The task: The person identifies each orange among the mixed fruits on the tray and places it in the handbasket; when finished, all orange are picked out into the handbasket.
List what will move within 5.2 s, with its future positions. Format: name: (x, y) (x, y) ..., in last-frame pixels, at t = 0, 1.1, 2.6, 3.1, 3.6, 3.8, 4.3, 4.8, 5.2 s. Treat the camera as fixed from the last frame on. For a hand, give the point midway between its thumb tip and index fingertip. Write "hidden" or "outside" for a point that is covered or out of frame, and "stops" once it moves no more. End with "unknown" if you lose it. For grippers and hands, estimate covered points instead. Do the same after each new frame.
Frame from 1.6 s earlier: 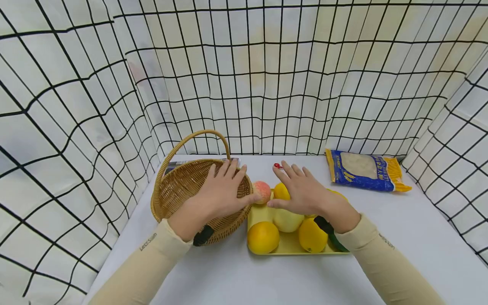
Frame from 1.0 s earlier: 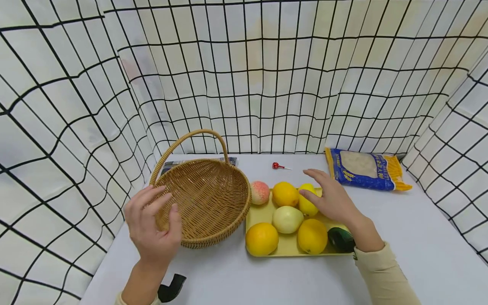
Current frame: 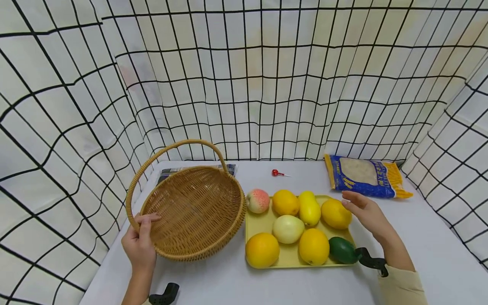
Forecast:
wicker basket with handle: (193, 212) (198, 212) (197, 213) (196, 213) (200, 215) stops
oval yellow orange: (336, 213) (336, 214) (258, 191) (228, 206) (211, 221) (209, 223) (203, 240) (202, 246) (204, 244)
left hand: (144, 216) (145, 220) (145, 222) (145, 222) (149, 224) stops
right hand: (332, 195) (328, 207) (252, 185) (222, 201) (203, 217) (200, 220) (192, 237) (191, 241) (195, 239)

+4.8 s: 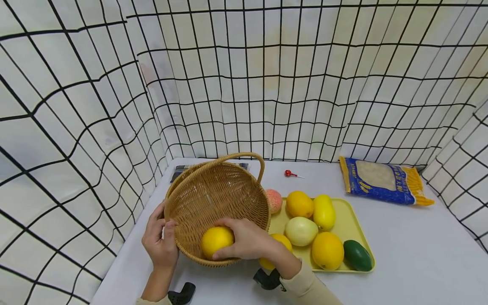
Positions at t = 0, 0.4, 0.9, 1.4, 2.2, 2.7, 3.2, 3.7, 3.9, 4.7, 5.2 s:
large orange: (276, 252) (276, 252) (276, 252) (276, 252) (276, 252) (276, 252) (272, 255) (268, 253) (269, 250) (277, 216) (254, 200)
right hand: (204, 237) (208, 235) (226, 215) (246, 203) (268, 223) (265, 235) (260, 244) (255, 247) (255, 243) (267, 208) (244, 195)

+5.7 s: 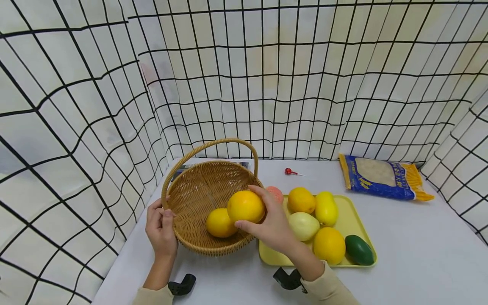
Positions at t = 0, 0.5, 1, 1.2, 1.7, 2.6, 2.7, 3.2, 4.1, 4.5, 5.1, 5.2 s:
large orange: (246, 208) (233, 225) (231, 233) (229, 233) (223, 227) stops
yellow orange: (329, 246) (329, 246) (329, 246) (329, 246) (329, 246) (329, 246) (329, 246) (329, 246) (324, 246) (325, 237) (284, 208) (277, 204)
right hand: (233, 203) (219, 223) (222, 221) (224, 216) (238, 203) (291, 184) (296, 189) (313, 219) (308, 244) (310, 232) (273, 205) (265, 201)

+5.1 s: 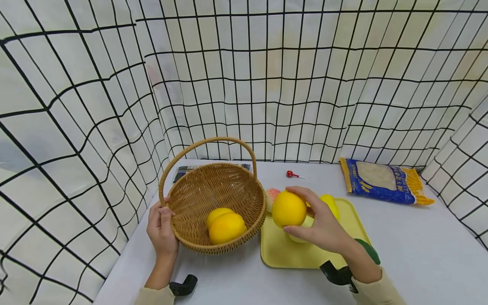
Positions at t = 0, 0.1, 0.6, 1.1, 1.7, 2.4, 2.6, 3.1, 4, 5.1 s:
yellow orange: (289, 209) (282, 206) (258, 200) (249, 202) (221, 191) stops
round orange: (302, 202) (302, 202) (302, 202) (302, 202) (302, 202) (302, 202) (302, 202) (302, 202) (301, 201) (288, 186)
right hand: (276, 206) (269, 203) (246, 197) (235, 199) (242, 203) (271, 193) (276, 188) (291, 184) (288, 196) (276, 181)

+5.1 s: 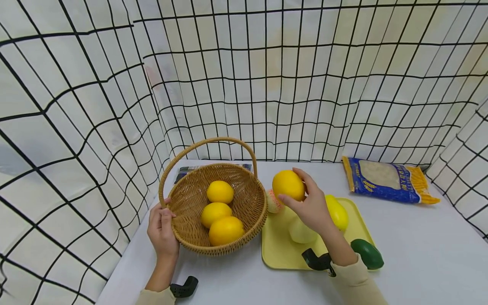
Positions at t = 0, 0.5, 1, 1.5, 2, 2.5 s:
round orange: (288, 186) (262, 198) (249, 204) (247, 207) (247, 208) (240, 204)
right hand: (277, 181) (251, 194) (237, 202) (233, 204) (237, 203) (246, 197)

